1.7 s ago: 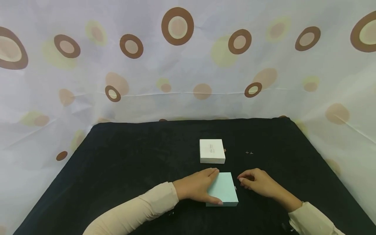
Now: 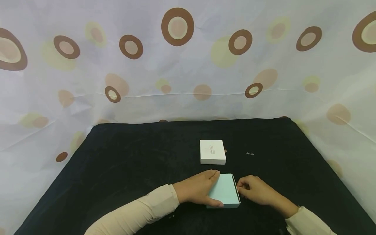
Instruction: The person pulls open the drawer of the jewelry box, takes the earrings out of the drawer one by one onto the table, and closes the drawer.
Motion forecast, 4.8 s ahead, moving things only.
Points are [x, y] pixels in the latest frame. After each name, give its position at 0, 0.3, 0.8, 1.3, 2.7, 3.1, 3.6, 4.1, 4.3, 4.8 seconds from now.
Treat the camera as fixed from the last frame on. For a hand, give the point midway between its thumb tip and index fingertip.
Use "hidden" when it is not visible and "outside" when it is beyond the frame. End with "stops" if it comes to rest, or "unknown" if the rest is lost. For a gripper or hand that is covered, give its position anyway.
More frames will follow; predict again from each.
mint jewelry box drawer with black lining: [236, 190] [238, 190] [243, 190] [246, 190] stops
right hand: [239, 188] [244, 188] [253, 188] [258, 188] [260, 181] [254, 174] [245, 178] [244, 181] stops

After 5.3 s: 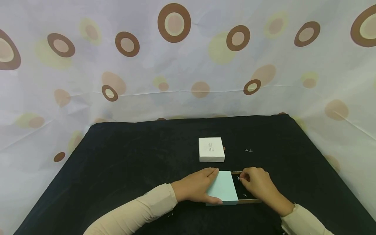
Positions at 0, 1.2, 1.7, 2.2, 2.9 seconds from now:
small silver star earring: [239, 178] [239, 175] [257, 168] [259, 177] [259, 179]
right hand: [242, 177] [242, 174] [260, 169] [260, 176] [261, 179]

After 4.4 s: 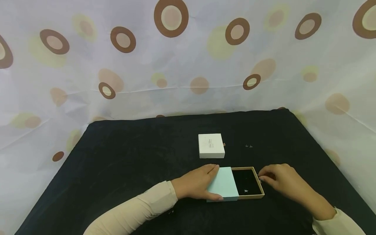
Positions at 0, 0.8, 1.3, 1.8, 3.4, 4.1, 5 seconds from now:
small silver star earring: [246, 191] [246, 191] [246, 191] [245, 191] [245, 189] [264, 172] [264, 176]
right hand: [260, 176] [249, 189] [249, 189] [248, 189] [248, 188] [267, 171] [265, 174]

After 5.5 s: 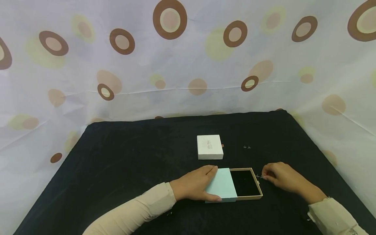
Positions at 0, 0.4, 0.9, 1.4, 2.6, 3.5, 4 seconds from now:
mint jewelry box drawer with black lining: [246, 183] [246, 183] [246, 183] [246, 183] [244, 183] [235, 184] [233, 184]
right hand: [263, 176] [263, 177] [264, 174] [259, 180] [256, 182] [240, 182] [236, 184]

